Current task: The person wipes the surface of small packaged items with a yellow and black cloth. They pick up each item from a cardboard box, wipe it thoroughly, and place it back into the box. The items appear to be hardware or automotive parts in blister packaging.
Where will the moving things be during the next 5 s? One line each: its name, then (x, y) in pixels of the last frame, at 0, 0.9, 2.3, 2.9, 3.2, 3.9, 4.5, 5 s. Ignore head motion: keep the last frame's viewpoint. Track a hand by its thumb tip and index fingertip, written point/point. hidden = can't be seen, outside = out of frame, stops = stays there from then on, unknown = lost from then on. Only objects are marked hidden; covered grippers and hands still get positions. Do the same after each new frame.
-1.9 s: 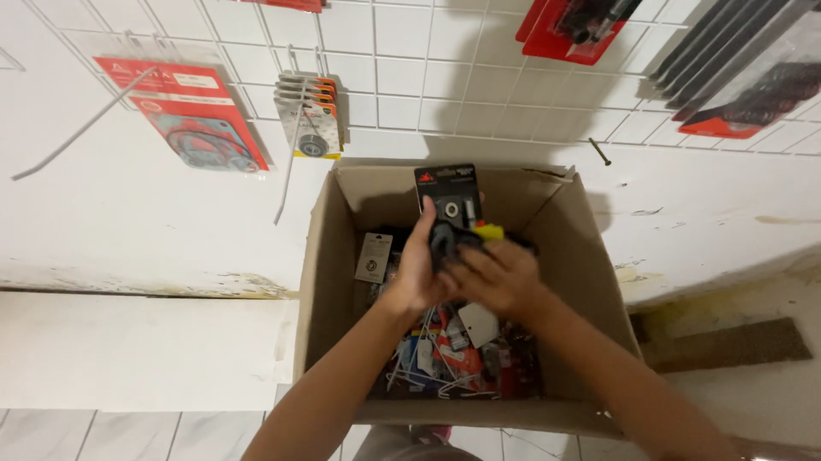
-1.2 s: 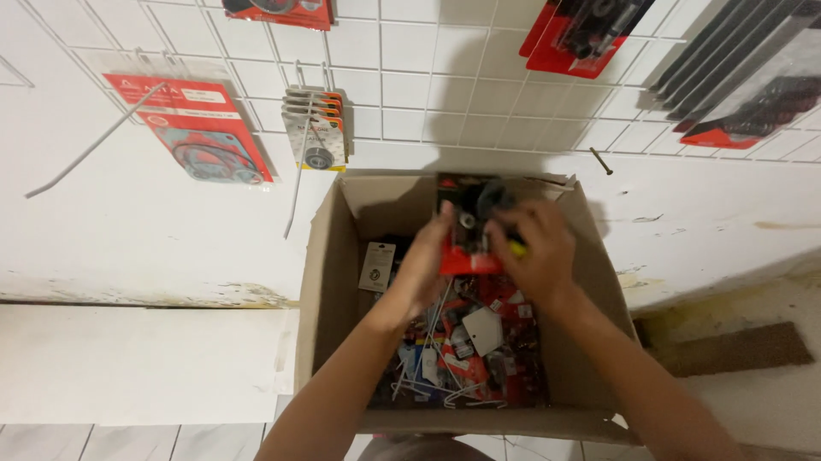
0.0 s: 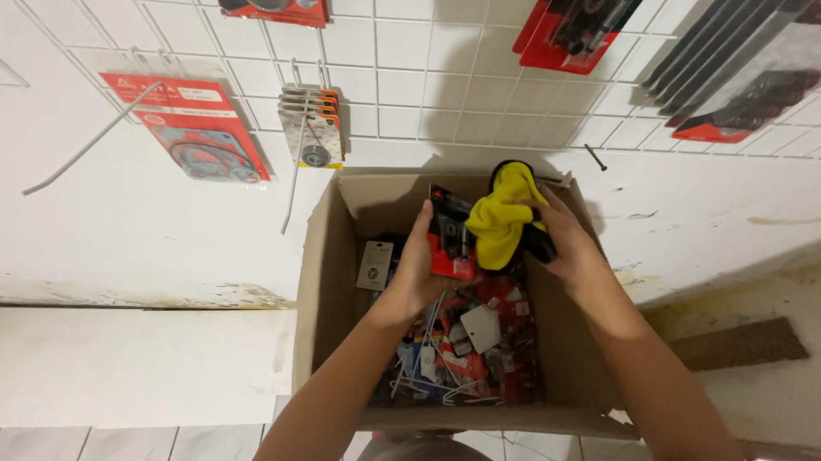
black and red blister pack: (454, 234) (433, 227) (485, 227) (466, 238) (462, 238) (465, 228) (469, 232) (449, 235)
yellow and black cloth: (508, 218) (453, 217) (507, 253) (494, 212) (486, 214) (452, 251) (455, 247) (465, 237)
left hand: (430, 195)/(436, 215) (447, 218)/(434, 206) (490, 247)/(475, 198) (442, 201)/(463, 222) (442, 195)/(448, 213) (442, 217)/(467, 229) (447, 222)/(471, 236) (434, 199)/(458, 216)
right hand: (509, 179)/(528, 179) (441, 274)/(453, 221) (476, 193)/(499, 197) (508, 241)/(484, 206) (495, 235)/(479, 212) (454, 270)/(443, 272) (464, 263)/(448, 241) (484, 246)/(460, 232)

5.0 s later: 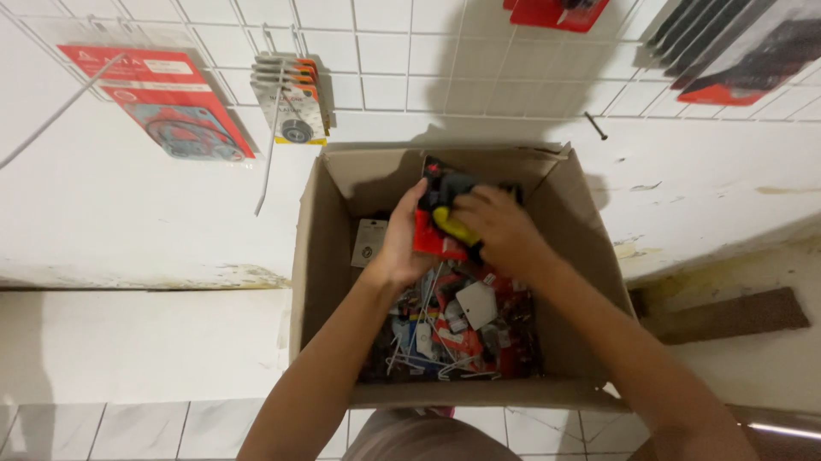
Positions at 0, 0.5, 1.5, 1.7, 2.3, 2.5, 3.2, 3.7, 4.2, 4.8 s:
black and red blister pack: (444, 211) (456, 213) (421, 181) (441, 193) (412, 183) (415, 189) (445, 195) (458, 215) (455, 214) (453, 231)
yellow and black cloth: (462, 213) (502, 178) (464, 212) (474, 186) (461, 222) (455, 230) (456, 214) (492, 183) (470, 214) (478, 191)
left hand: (427, 173)/(453, 191) (438, 171)/(462, 193) (392, 166)/(402, 160) (412, 174)/(420, 168) (368, 163)/(420, 156) (370, 175)/(425, 167) (420, 162)/(428, 150) (435, 169)/(449, 170) (426, 164)/(450, 189) (422, 169)/(449, 186)
right hand: (482, 222)/(456, 207) (497, 200)/(472, 185) (493, 225)/(455, 190) (503, 207)/(470, 172) (474, 234)/(453, 213) (467, 237)/(440, 223) (473, 234)/(455, 204) (502, 204)/(482, 174) (473, 230)/(449, 219) (464, 211)/(448, 205)

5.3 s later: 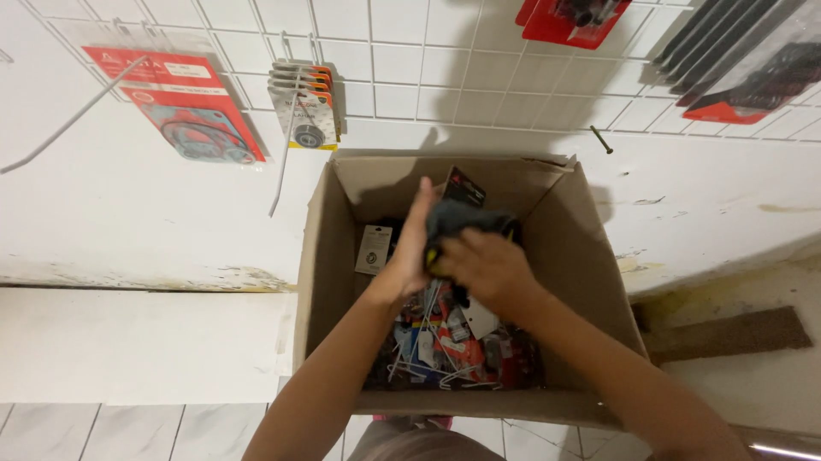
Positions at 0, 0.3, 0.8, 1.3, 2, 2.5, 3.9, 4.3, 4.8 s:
black and red blister pack: (458, 215) (461, 237) (449, 220) (459, 246) (458, 240) (463, 236) (460, 233) (461, 233) (453, 223)
yellow and black cloth: (464, 233) (477, 215) (464, 235) (480, 214) (476, 220) (502, 210) (498, 211) (495, 215) (475, 238)
left hand: (435, 166)/(446, 181) (446, 178)/(444, 191) (428, 178)/(443, 195) (448, 174)/(452, 197) (436, 174)/(454, 194) (442, 180)/(458, 194) (453, 183)/(449, 187) (450, 183)/(446, 187) (438, 186)/(443, 191)
right hand: (462, 247)/(446, 245) (484, 238)/(463, 223) (463, 241)/(439, 234) (484, 234)/(458, 218) (486, 243)/(453, 218) (496, 218)/(482, 213) (499, 218)/(484, 209) (501, 218)/(484, 209) (482, 252)/(457, 234)

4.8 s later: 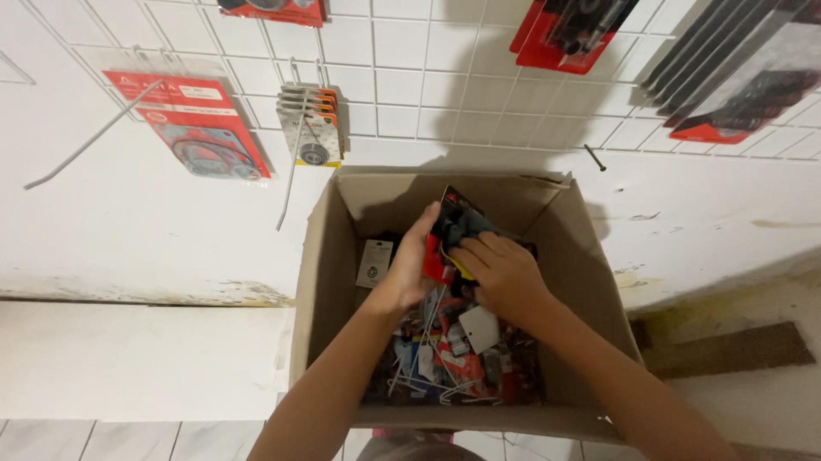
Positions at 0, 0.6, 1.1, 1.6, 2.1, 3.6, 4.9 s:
black and red blister pack: (453, 234) (448, 220) (432, 201) (437, 208) (432, 204) (456, 234) (451, 226)
yellow and black cloth: (475, 248) (499, 223) (463, 224) (466, 215) (450, 255) (473, 228) (453, 226)
left hand: (438, 199)/(443, 203) (437, 181)/(435, 181) (420, 164)/(407, 169) (413, 172)/(424, 176) (396, 191)/(452, 187) (432, 193)/(473, 212) (414, 190)/(471, 212)
right hand: (481, 263)/(457, 244) (521, 238)/(487, 205) (493, 255)/(459, 199) (486, 249)/(474, 202) (471, 277)/(450, 242) (498, 242)/(471, 218) (463, 253)/(439, 242)

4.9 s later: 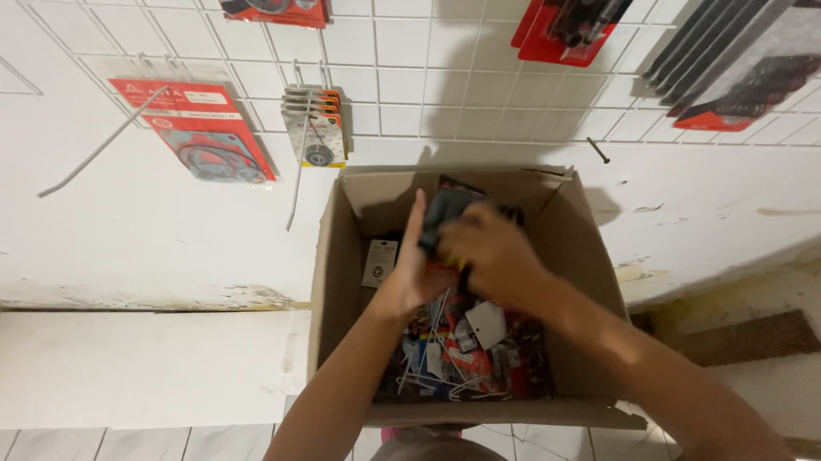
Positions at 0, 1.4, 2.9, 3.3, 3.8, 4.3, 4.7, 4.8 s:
black and red blister pack: (453, 224) (460, 225) (455, 224) (455, 225) (453, 218) (447, 206) (441, 190) (466, 210)
yellow and black cloth: (455, 224) (481, 202) (463, 191) (466, 175) (438, 211) (484, 230) (558, 180) (509, 173)
left hand: (416, 189)/(473, 211) (461, 189)/(435, 187) (437, 202)/(466, 205) (426, 196)/(463, 203) (437, 202)/(469, 204) (451, 189)/(426, 175) (441, 191)/(433, 185) (464, 211)/(458, 186)
right hand: (466, 251)/(442, 240) (502, 216)/(488, 183) (466, 230)/(461, 192) (464, 202)/(462, 172) (458, 239)/(452, 200) (449, 247)/(472, 201) (534, 181)/(556, 162) (511, 205)/(514, 166)

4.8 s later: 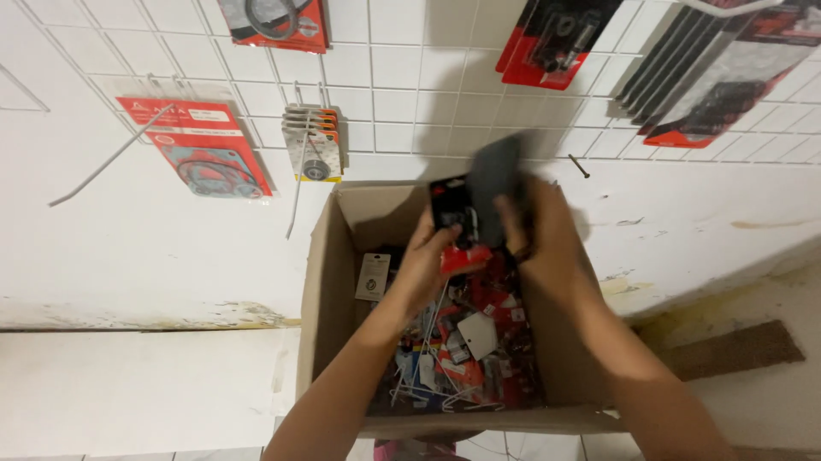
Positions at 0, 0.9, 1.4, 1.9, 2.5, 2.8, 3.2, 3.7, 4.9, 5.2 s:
black and red blister pack: (460, 224) (465, 224) (467, 260) (443, 210) (424, 201) (432, 202) (515, 183) (664, 108) (583, 21) (580, 14)
yellow and black cloth: (500, 190) (471, 228) (481, 216) (461, 279) (466, 288) (472, 347) (472, 347) hidden hidden hidden
left hand: (459, 225)/(453, 202) (445, 225)/(470, 220) (426, 204)/(459, 219) (392, 191)/(450, 214) (379, 180)/(415, 183) (412, 190)/(419, 187) (485, 174)/(496, 141) (613, 98)/(610, 77) (543, 19)/outside (544, 6)/outside
right hand: (504, 219)/(506, 182) (463, 269)/(463, 211) (466, 243)/(453, 205) (461, 296)/(443, 272) (493, 309)/(465, 255) (467, 298)/(471, 230) (555, 206)/(562, 166) (710, 140)/(783, 77) (617, 58)/outside (607, 53)/outside

